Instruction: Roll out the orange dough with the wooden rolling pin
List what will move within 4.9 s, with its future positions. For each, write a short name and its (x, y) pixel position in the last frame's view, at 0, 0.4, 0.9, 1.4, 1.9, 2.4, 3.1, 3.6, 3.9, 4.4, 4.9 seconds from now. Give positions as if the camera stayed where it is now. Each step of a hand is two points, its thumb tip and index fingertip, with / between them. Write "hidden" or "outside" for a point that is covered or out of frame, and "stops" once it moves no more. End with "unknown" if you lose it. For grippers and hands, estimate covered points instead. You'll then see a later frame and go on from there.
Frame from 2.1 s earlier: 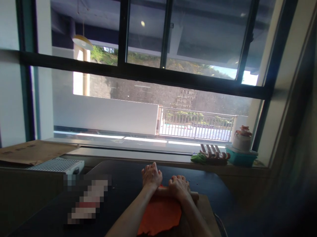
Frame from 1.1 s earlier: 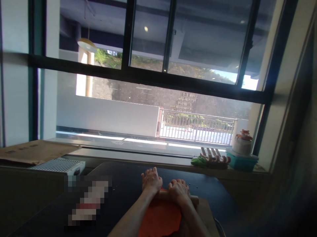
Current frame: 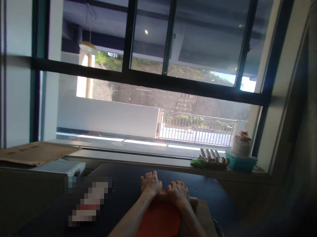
wooden rolling pin: (170, 198) (170, 202) (170, 198) (170, 203) (170, 198) (170, 200) (170, 201) (170, 198) (170, 202) (168, 200) (168, 207)
left hand: (158, 181)/(155, 174) (159, 184)/(156, 177) (158, 181)/(156, 176) (159, 184)/(155, 180) (159, 181)/(156, 176) (159, 182)/(155, 179) (159, 184)/(156, 180) (159, 180)/(156, 175) (159, 184)/(156, 177) (161, 185)/(158, 178) (160, 192)/(159, 183)
right hand: (170, 185)/(170, 187) (170, 190)/(170, 193) (170, 185)/(170, 188) (171, 190)/(170, 193) (170, 186)/(170, 189) (170, 188)/(170, 191) (170, 190)/(170, 193) (170, 185)/(170, 188) (170, 190)/(169, 192) (172, 188)/(173, 186) (173, 199)/(173, 191)

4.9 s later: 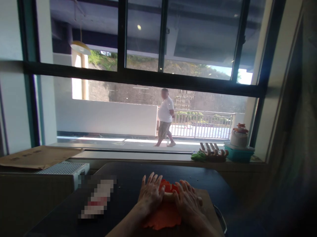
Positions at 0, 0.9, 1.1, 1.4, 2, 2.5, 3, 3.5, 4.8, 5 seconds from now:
flat orange dough: (165, 208) (165, 208) (162, 200) (161, 194) (161, 197) (164, 197) stops
wooden rolling pin: (171, 197) (170, 200) (170, 196) (181, 200) (185, 191) (173, 188) (172, 194) (172, 190) stops
left hand: (163, 185)/(162, 177) (156, 184)/(156, 175) (153, 181)/(152, 175) (159, 188)/(160, 185) (147, 188)/(146, 184) (163, 172)/(159, 163) (163, 181)/(160, 170) (163, 174)/(160, 165) (163, 171)/(161, 163) (162, 171)/(161, 162)
right hand: (176, 190)/(176, 183) (179, 198)/(176, 188) (181, 204)/(173, 198) (192, 205)/(185, 201) (198, 200)/(191, 194) (173, 176)/(174, 174) (173, 185)/(175, 180) (173, 177)/(175, 176) (173, 174)/(176, 172) (175, 173)/(175, 174)

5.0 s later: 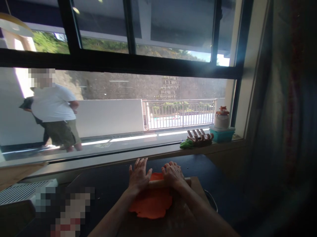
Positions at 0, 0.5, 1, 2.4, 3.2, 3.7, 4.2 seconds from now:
flat orange dough: (153, 197) (153, 197) (152, 204) (155, 201) hidden hidden (156, 213)
wooden rolling pin: (162, 183) (164, 184) (173, 193) (171, 180) (177, 191) stops
left hand: (149, 169)/(147, 159) (134, 216)/(145, 207) (147, 218)/(151, 222) (127, 210)/(134, 203) unknown
right hand: (163, 167)/(164, 168) (164, 175)/(164, 179) (157, 177)/(158, 179) (156, 166)/(157, 169) (152, 177)/(154, 179) (150, 181)/(152, 181) (149, 182)/(152, 184)

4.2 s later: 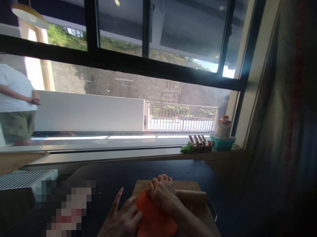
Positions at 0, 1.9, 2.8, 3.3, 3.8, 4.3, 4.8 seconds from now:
flat orange dough: (156, 215) (151, 220) (150, 226) (149, 222) (151, 220) (151, 211) (152, 207)
wooden rolling pin: (177, 195) (171, 191) (172, 197) (172, 189) (171, 187) (192, 186) (194, 185)
left hand: (134, 225)/(141, 226) outside outside (119, 232)/(128, 232) (123, 220)/(136, 217) (140, 198)/(142, 199) (136, 203)/(138, 188)
right hand: (150, 183)/(153, 185) (151, 176)/(152, 178) (147, 186)/(150, 181) (150, 176)/(152, 176) (152, 169)/(153, 171) (175, 170)/(175, 176) (178, 168)/(177, 175)

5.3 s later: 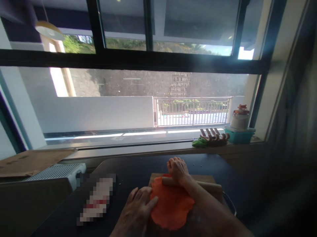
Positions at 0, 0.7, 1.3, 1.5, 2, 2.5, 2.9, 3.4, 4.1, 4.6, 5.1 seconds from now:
flat orange dough: (171, 203) (171, 202) (170, 204) (169, 204) (170, 204) (169, 204) (169, 204) (169, 205) (169, 204) (170, 204) (165, 199)
wooden rolling pin: (192, 185) (190, 181) (189, 179) (191, 185) (191, 180) (190, 179) (190, 183) (190, 182) (190, 183) (193, 176) (212, 177)
left hand: (143, 217)/(157, 202) (155, 215)/(158, 214) (153, 219)/(159, 218) (157, 215)/(160, 217) (155, 215)/(158, 218) (155, 217)/(157, 222) (155, 213)/(156, 222) (154, 212)/(155, 221) (154, 214)/(157, 222) (156, 191)/(160, 185) (160, 175)/(159, 171)
right hand: (169, 164)/(169, 167) (166, 161)/(168, 166) (164, 163)/(167, 166) (161, 174)/(166, 176) (164, 166)/(167, 172) (164, 164)/(167, 168) (160, 172)/(165, 176) (161, 170)/(165, 175) (160, 173)/(163, 175) (170, 161)/(172, 168) (188, 163)/(189, 171)

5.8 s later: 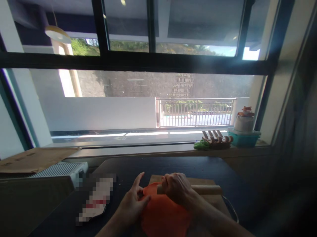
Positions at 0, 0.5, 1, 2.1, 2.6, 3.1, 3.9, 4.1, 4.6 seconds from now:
flat orange dough: (165, 211) (167, 216) (168, 216) (165, 216) stops
wooden rolling pin: (190, 190) (187, 190) (186, 187) (188, 191) (189, 195) (189, 192) (194, 197) (193, 195) (194, 200)
left hand: (148, 196)/(143, 176) (145, 218)/(155, 212) (152, 217)/(155, 217) (151, 220)/(151, 228) (149, 219)/(151, 228) (150, 221)/(150, 229) (149, 219)/(147, 226) (151, 221)/(148, 228) (152, 220)/(149, 228)
right hand: (163, 179)/(165, 187) (161, 177)/(161, 178) (159, 174)/(162, 170) (159, 178)/(161, 172) (158, 183)/(159, 177) (159, 179)/(160, 173) (163, 185)/(165, 193) (155, 180)/(156, 180) (154, 188)/(157, 179)

